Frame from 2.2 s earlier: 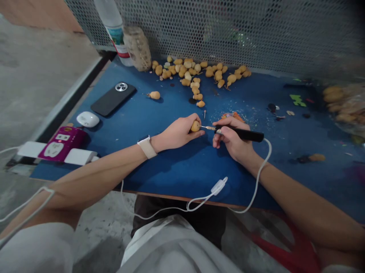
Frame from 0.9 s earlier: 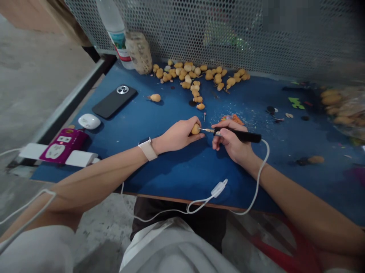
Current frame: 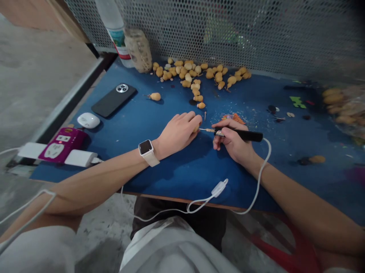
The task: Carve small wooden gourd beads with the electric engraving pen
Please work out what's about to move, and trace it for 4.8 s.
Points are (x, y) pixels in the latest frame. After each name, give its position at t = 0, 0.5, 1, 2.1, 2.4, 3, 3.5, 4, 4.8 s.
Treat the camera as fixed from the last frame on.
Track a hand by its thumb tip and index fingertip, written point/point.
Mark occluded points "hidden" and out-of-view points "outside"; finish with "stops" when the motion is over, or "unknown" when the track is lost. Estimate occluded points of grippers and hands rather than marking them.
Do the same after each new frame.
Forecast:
small tan wooden gourd bead: (197, 129) (198, 124) (194, 117) (190, 114) (194, 117) (195, 120) stops
black corded electric engraving pen: (237, 134) (239, 132) (243, 125) (225, 130) (219, 134) stops
left hand: (194, 127)/(197, 128) (195, 130)/(201, 122) (195, 122)/(196, 115) (190, 115)/(192, 116) (191, 116)/(195, 121) (195, 116)/(195, 123) (197, 117)/(196, 124) stops
right hand: (217, 128)/(213, 128) (220, 124)/(217, 127) (226, 120)/(230, 114) (211, 130)/(215, 127) (209, 131)/(208, 131) stops

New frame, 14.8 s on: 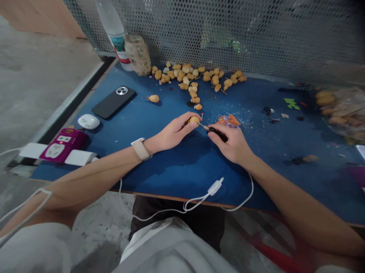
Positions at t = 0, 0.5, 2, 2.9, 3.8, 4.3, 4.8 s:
left hand: (199, 121)/(201, 122) (199, 122)/(200, 122) (202, 122)/(199, 124) (195, 128)/(196, 119) (193, 128)/(196, 121) (193, 130)/(194, 125) (193, 130)/(194, 126)

